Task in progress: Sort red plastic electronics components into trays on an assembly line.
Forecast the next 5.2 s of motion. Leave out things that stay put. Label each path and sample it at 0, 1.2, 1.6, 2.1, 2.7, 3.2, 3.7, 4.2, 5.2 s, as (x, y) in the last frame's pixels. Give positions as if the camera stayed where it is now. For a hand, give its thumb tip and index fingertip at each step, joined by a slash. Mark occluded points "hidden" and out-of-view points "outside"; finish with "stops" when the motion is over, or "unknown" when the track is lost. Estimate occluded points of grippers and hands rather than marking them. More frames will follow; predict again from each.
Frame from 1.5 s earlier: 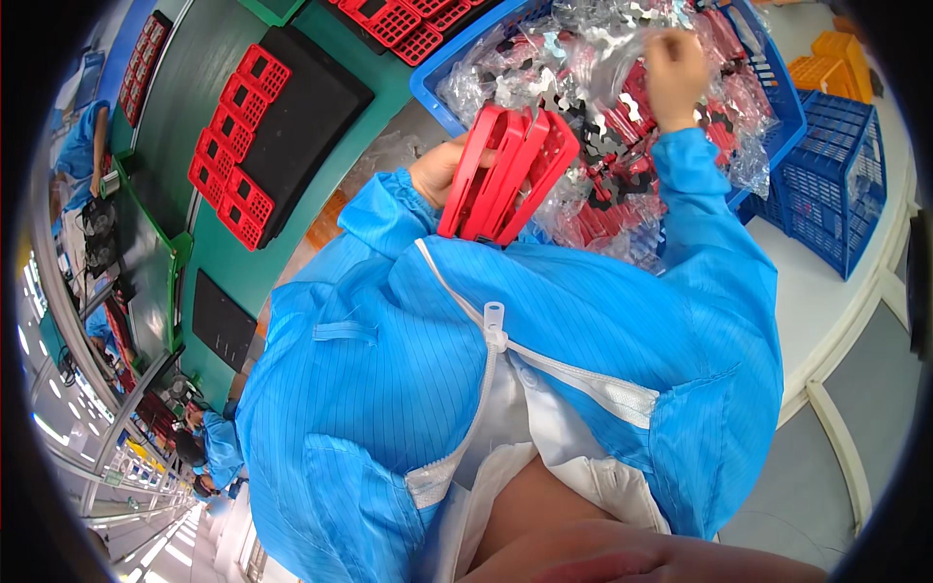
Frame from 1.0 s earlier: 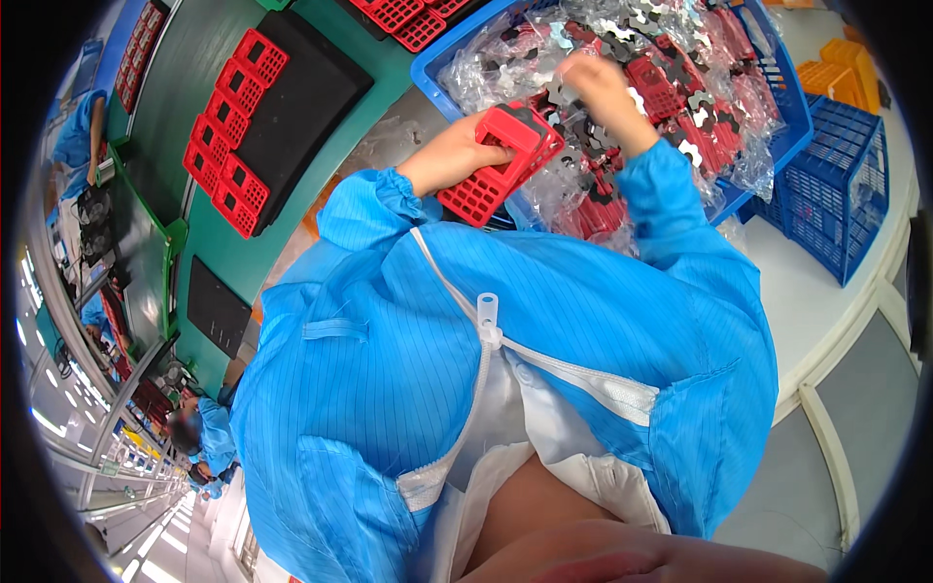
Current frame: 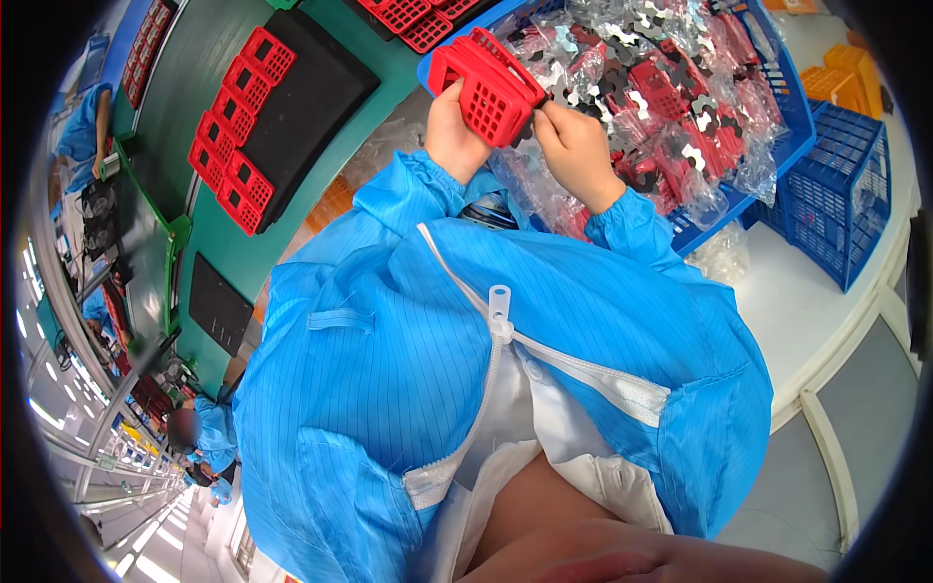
red plastic keypad housing(s): (485, 87) (303, 179) (264, 223) (240, 241) (246, 238) (244, 196) (239, 237) (263, 224) (332, 42)
black tray of red housings: (289, 120) (289, 120) (289, 120) (289, 120) (289, 120) (289, 120) (289, 120) (283, 122) outside
red plastic keypad housing: hidden hidden hidden (265, 161) (265, 161) (265, 161) (265, 161) (280, 156) outside
red plastic keypad housing: hidden hidden (307, 142) (327, 95) (304, 119) (299, 118) (299, 118) (299, 122) outside
red plastic keypad housing: hidden hidden hidden hidden hidden (329, 84) (336, 78) (330, 85) outside
left hand: (462, 74)/(483, 63) (308, 163)/(316, 141) (268, 207)/(268, 191) (233, 235)/(234, 227) (240, 233)/(240, 225) (239, 190)/(240, 173) (228, 236)/(226, 228) (253, 217)/(255, 209) (329, 32)/(338, 20)
right hand: (540, 117)/(549, 133) (305, 139)/(304, 121) (274, 153)/(295, 116) (326, 109)/(309, 111) (318, 165)/(283, 137) (332, 87)/(334, 82) (335, 64)/(318, 70) (351, 93)/(336, 56) outside

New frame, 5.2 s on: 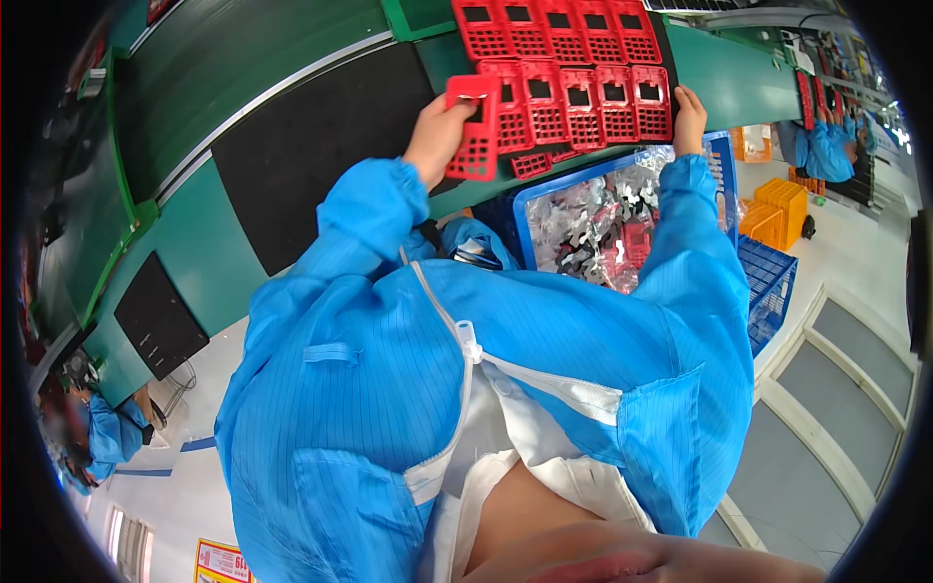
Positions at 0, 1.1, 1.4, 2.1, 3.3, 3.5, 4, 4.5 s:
red plastic keypad housing(s): (472, 128) (240, 149) (245, 155) stops
black tray of red housings: (569, 73) (570, 104) stops
red plastic keypad housing(s): hidden hidden hidden (627, 231) (587, 286) (596, 288) (596, 296) (589, 270)
clear plastic bag: hidden hidden hidden (630, 229) (606, 278) (617, 277) (654, 264) hidden
left hand: (466, 111)/(475, 101) (272, 174)/(260, 146) (304, 164)/(291, 142) (461, 243)/(461, 221) (607, 254)/(612, 269) (598, 263)/(597, 273) (598, 274)/(600, 275) (607, 279)/(605, 252)
right hand: (672, 90)/(671, 84) (367, 246)/(363, 234) (541, 267)/(542, 257) (627, 236)/(655, 221) (632, 259)/(624, 257) (656, 257)/(643, 255) (709, 251)/(700, 238) (614, 237)/(607, 233)

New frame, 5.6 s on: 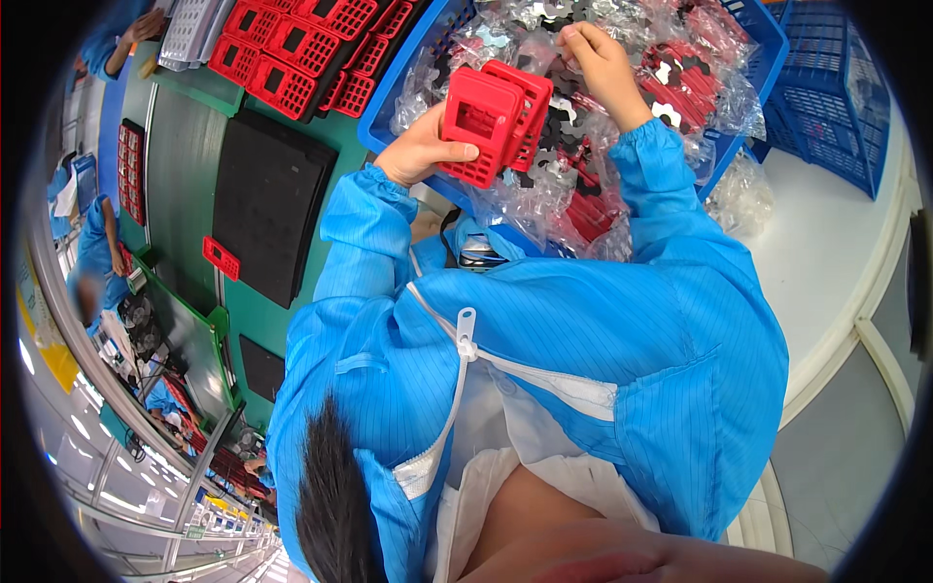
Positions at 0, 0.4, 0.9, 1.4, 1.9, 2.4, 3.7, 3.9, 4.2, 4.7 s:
red plastic keypad housing(s): (493, 121) (471, 69) (464, 68) (472, 64) (410, 109) (277, 218) (247, 165) (244, 190) (267, 177) (280, 121)
left hand: (476, 143)/(486, 96) (451, 59)/(474, 49) (442, 58)/(461, 44) (447, 58)/(468, 41) (381, 125)/(384, 96) (303, 268)/(218, 261) (235, 237)/(222, 240) (236, 235)/(215, 227) (255, 217)/(239, 205) (261, 196)/(237, 186)
right hand: (561, 36)/(561, 36) (556, 75)/(549, 88) (528, 104)/(535, 125) (532, 97)/(530, 103) (450, 95)/(403, 104) (280, 222)/(271, 225) (216, 169)/(218, 190) (216, 189)/(225, 193) (227, 172)/(242, 184) (251, 159)/(268, 128)

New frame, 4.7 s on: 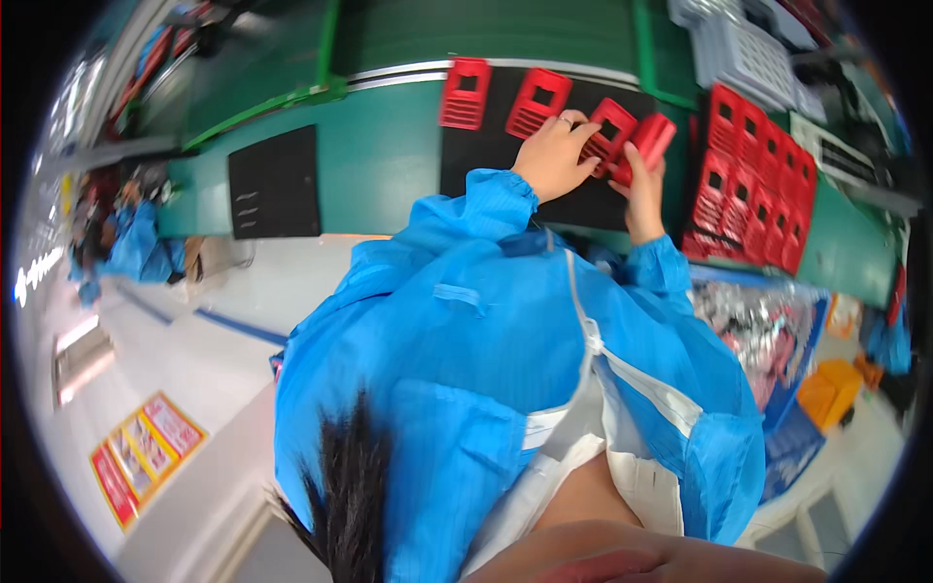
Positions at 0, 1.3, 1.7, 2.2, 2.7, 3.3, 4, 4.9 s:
red plastic keypad housing(s): (465, 93) (465, 93) (459, 108) (480, 97) (478, 116) stops
red plastic keypad housing(s): (644, 149) (660, 171) (632, 129) stops
red plastic keypad housing: (605, 136) (552, 108) stops
red plastic keypad housing: hidden (609, 130) (594, 119) stops
stack of red plastic housings: hidden hidden hidden hidden (722, 405) (726, 402) (712, 391) (681, 397)
left hand: (594, 166)/(594, 125) (597, 90)/(598, 80) (490, 150)/(490, 105) (494, 145)/(493, 104) (618, 310)/(638, 298) (662, 346)/(667, 338) (716, 406)/(721, 379) (695, 374)/(690, 381)
right hand: (630, 146)/(643, 143) (661, 166)/(647, 156) (605, 178)/(626, 126) (583, 202)/(604, 163) (689, 391)/(714, 394) (706, 384)/(716, 394) (739, 392)/(748, 384) (764, 399)/(756, 388)

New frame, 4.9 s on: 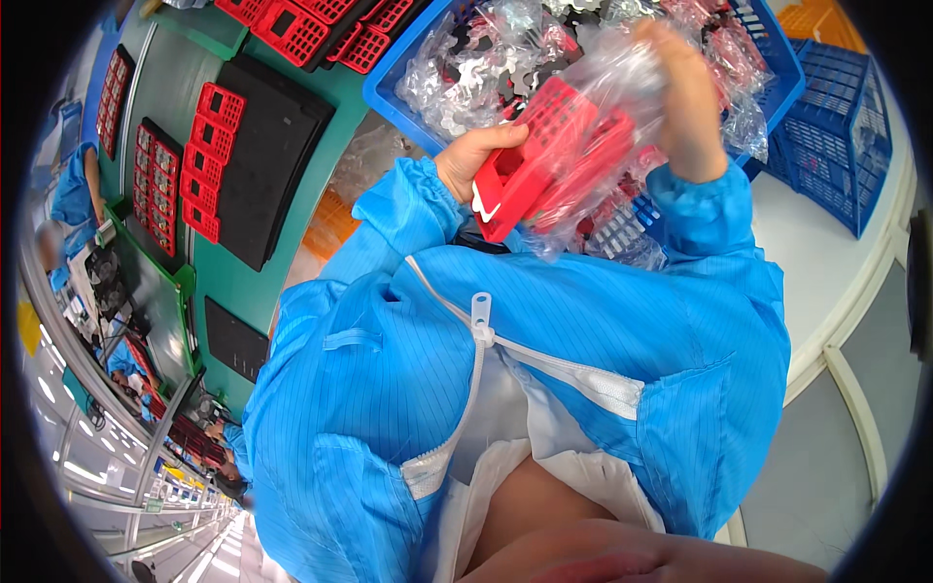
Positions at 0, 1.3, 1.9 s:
stack of red plastic housings: (547, 160) (510, 156) (477, 136)
clear plastic bag: (609, 114) (547, 163) (542, 32)
left hand: (511, 124)/(544, 130) (479, 108)/(518, 111) (438, 113)/(479, 104)
right hand: (662, 30)/(634, 32) (526, 98)/(544, 100) (573, 35)/(577, 26)

